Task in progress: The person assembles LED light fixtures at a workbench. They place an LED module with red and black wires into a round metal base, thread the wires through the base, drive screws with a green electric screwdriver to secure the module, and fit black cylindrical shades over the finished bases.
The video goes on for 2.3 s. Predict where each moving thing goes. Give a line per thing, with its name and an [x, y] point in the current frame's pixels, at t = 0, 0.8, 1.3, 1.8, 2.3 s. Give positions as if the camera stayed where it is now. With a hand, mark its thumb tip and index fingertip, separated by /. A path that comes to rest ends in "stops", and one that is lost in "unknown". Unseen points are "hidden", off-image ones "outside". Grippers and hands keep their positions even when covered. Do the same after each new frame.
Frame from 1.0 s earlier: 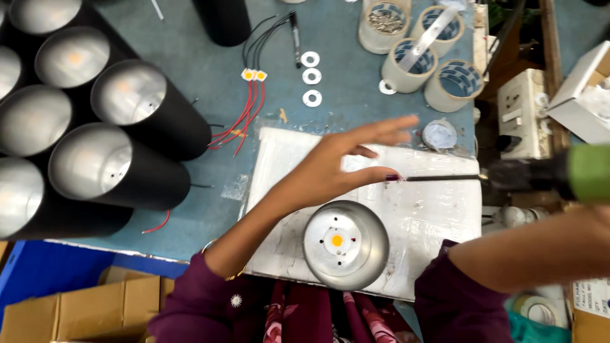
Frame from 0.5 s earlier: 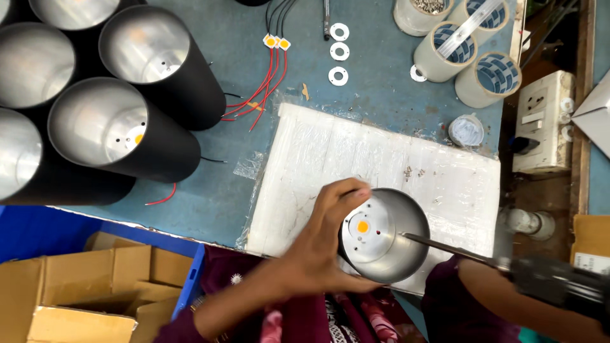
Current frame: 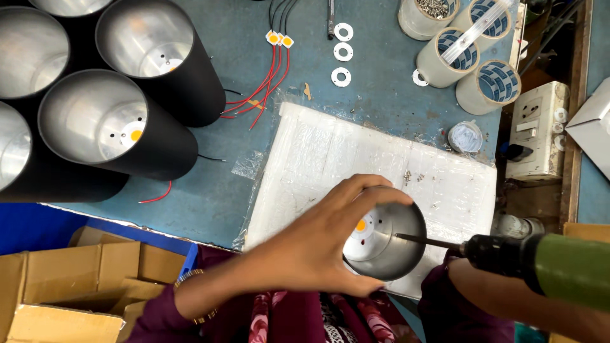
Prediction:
green electric screwdriver: [543, 264] [558, 222] [559, 212] [564, 220] [573, 212]
left hand: [372, 290]/[404, 201] [368, 240]/[365, 214] [367, 245]/[370, 228] [373, 240]/[373, 229] [374, 234]/[378, 226]
right hand: outside outside [579, 213]/[583, 171] [536, 218]/[529, 207] [530, 219]/[548, 180]

